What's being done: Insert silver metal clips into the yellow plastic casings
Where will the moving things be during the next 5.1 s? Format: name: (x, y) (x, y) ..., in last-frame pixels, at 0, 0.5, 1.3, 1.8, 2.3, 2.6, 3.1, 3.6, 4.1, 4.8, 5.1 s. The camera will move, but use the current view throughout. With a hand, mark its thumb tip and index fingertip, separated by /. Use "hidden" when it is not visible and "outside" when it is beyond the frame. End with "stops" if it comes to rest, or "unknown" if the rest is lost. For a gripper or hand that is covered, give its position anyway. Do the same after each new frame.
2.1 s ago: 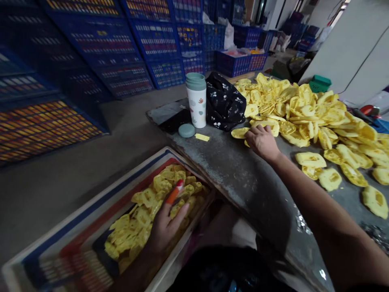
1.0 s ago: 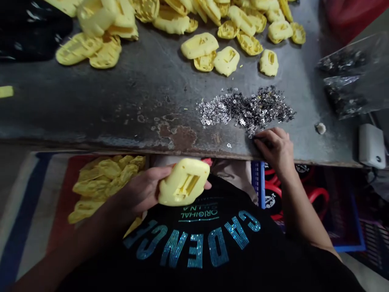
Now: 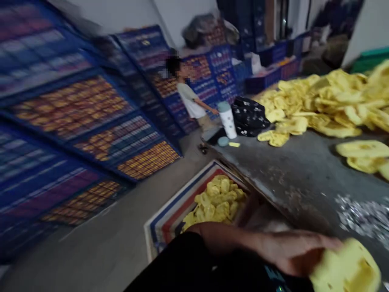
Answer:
yellow plastic casing: (346, 269) (335, 277) (329, 274) (332, 285) (331, 282) (331, 281) outside (332, 287) outside outside (324, 252)
small silver metal clip: hidden hidden (367, 268) (369, 276) (367, 278) (380, 287) (379, 291) outside hidden hidden hidden
left hand: (342, 242)/(367, 269) (347, 245)/outside (355, 261)/outside (351, 251)/(377, 289) unknown

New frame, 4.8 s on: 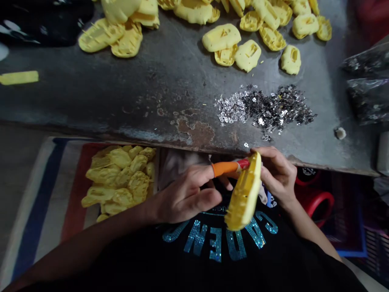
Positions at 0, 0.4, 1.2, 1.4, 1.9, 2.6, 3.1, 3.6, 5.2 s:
yellow plastic casing: (244, 192) (208, 162) (219, 166) (220, 168) (224, 170) (224, 170) (222, 166) (210, 170) (206, 152)
left hand: (220, 191)/(242, 170) (207, 193)/(217, 141) (200, 153)/(234, 147) (209, 154)/(239, 151) (215, 157)/(238, 139) (218, 165)/(228, 143) (222, 175)/(225, 172) (202, 169)/(216, 148) (187, 147)/(217, 138)
right hand: (253, 167)/(251, 153) (240, 164)/(237, 160) (232, 157)/(234, 160) (234, 162)/(238, 165) (235, 160)/(237, 164) (226, 167)/(224, 144) (230, 162)/(229, 140) (243, 151)/(240, 137) (243, 137)/(242, 137)

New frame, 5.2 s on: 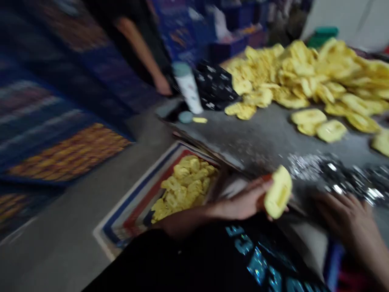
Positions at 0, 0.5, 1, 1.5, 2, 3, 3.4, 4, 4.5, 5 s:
yellow plastic casing: (278, 192) (276, 190) (276, 189) (282, 198) (287, 204) (288, 207) (289, 207) (294, 210) (296, 213) (295, 214)
small silver metal clip: hidden hidden hidden hidden (308, 208) (299, 201) (299, 205) (305, 209) (311, 213) (307, 212)
left hand: (271, 182)/(287, 185) (271, 177)/(288, 184) (273, 177)/(283, 182) (281, 181)/(299, 187) (286, 187)/(302, 197) (285, 186)/(306, 201) (285, 185)/(308, 201) (291, 203)/(294, 181) (295, 198)/(309, 190) (297, 205)/(300, 187)
right hand: (311, 195)/(310, 195) (322, 202)/(316, 200) (332, 192)/(325, 190) (317, 195)/(315, 197) (309, 212)/(306, 211) (308, 211)/(296, 204) (311, 217)/(296, 205) (303, 211)/(303, 212) (311, 218)/(317, 219) (307, 216)/(315, 218)

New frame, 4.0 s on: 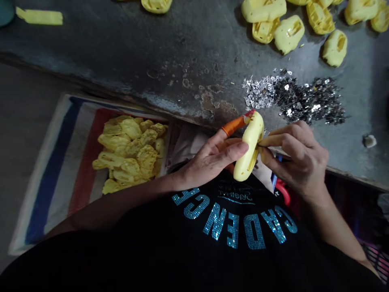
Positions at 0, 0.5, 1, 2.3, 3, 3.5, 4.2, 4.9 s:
yellow plastic casing: (249, 147) (250, 150) (250, 151) (244, 148) (242, 147) (245, 144) (253, 154) (258, 155)
left hand: (245, 142)/(249, 114) (249, 133)/(265, 120) (251, 142)/(255, 120) (238, 134)/(259, 130) (233, 127)/(261, 131) (237, 126)/(258, 123) (253, 179)/(260, 129) (243, 192)/(258, 155)
right hand: (258, 145)/(258, 147) (266, 149)/(271, 149) (262, 149)/(268, 148) (264, 153)/(253, 142) (265, 153)/(255, 144) (270, 147)/(259, 143) (251, 153)/(259, 124) (266, 161)/(283, 126)

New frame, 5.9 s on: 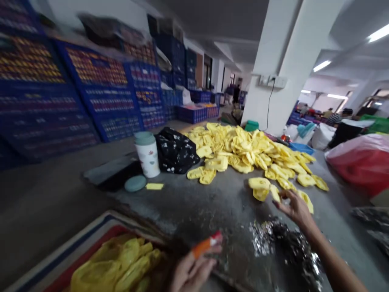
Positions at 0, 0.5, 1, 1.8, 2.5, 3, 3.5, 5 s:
yellow plastic casing: (275, 193) outside (255, 291) outside outside outside outside (253, 286)
small silver metal clip: hidden hidden hidden (313, 281) outside outside outside hidden
right hand: (270, 201)/(277, 200) outside (312, 278)/(311, 276) outside/(316, 291) outside outside outside outside/(274, 287)

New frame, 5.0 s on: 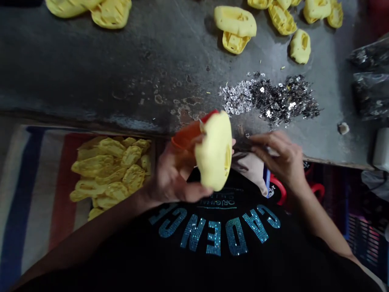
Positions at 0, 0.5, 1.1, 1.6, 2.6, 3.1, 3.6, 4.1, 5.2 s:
yellow plastic casing: (215, 152) (222, 156) (234, 168) (236, 169) (236, 166) (235, 164) (239, 164) stops
small silver metal clip: hidden (251, 143) (244, 158) (246, 157) (248, 155) (245, 155) (251, 156) hidden (247, 159)
left hand: (205, 173)/(212, 125) (208, 144)/(239, 141) (226, 157)/(253, 154) (230, 156)/(255, 157) (230, 153)/(254, 155) (228, 155)/(254, 152) (227, 157)/(247, 143) (231, 163)/(244, 149) (230, 161)/(248, 150)
right hand: (248, 149)/(242, 145) (251, 145)/(250, 145) (248, 161)/(244, 161) (246, 163)/(242, 162) (256, 160)/(246, 159) (256, 164)/(245, 159) (260, 161)/(252, 162) (252, 159)/(255, 163) (258, 162)/(250, 159)

